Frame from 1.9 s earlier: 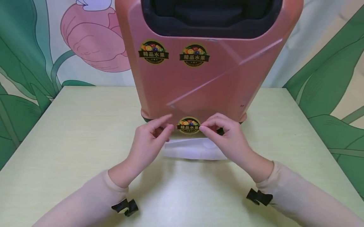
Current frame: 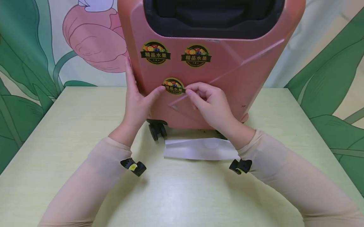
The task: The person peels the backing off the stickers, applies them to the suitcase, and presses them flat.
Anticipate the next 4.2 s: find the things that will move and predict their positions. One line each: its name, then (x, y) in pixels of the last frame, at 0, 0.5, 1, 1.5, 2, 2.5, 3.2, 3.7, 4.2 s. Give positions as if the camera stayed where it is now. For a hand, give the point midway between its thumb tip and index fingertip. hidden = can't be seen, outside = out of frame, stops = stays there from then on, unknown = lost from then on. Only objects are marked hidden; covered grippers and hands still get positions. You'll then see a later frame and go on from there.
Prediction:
left hand: (148, 73) (147, 73) (146, 76) (152, 73) (152, 74) (152, 73) (162, 74) (162, 82) (174, 92)
right hand: (185, 94) (185, 94) (186, 94) (185, 93) (185, 93) (185, 94) (186, 94) (203, 64) (204, 48)

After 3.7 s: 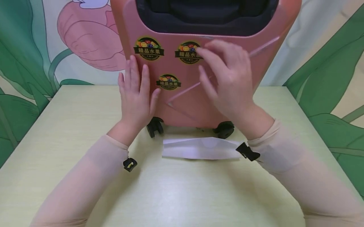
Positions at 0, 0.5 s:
left hand: (157, 80) (170, 90)
right hand: (198, 61) (199, 45)

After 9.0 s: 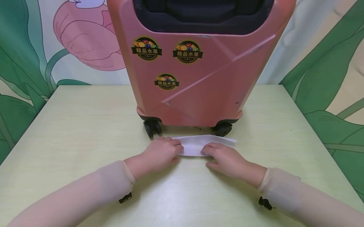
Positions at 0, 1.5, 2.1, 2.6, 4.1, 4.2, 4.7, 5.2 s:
round fruit sticker: hidden (203, 150) (203, 149) (201, 150) (201, 153) (201, 152) (210, 158) (201, 143)
white sticker backing sheet: (197, 146) (204, 156) (205, 158) (204, 157) (202, 157) (201, 156) (203, 153) (199, 166)
left hand: (179, 152) (195, 154) (195, 152) (197, 156) (183, 152) (182, 150) (179, 141) (197, 147)
right hand: (203, 156) (197, 154) (197, 153) (196, 154) (203, 149) (203, 149) (205, 145) (202, 143)

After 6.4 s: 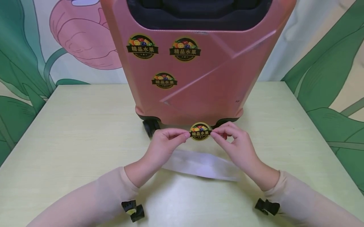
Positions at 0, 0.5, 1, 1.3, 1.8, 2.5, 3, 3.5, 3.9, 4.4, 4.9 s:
round fruit sticker: (200, 131) (205, 119) (188, 106) (187, 104) (186, 103) stops
left hand: (190, 134) (181, 126) (177, 125) (175, 122) (176, 121) unknown
right hand: (209, 133) (214, 126) (199, 115) (197, 112) (197, 112) (196, 111) stops

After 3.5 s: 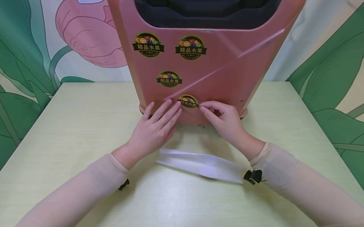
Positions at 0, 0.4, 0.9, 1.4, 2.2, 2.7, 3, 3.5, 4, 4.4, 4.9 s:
right hand: (199, 109) (198, 109) (199, 108) (198, 109) (198, 108) (198, 108) (199, 108) (208, 71) (202, 36) stops

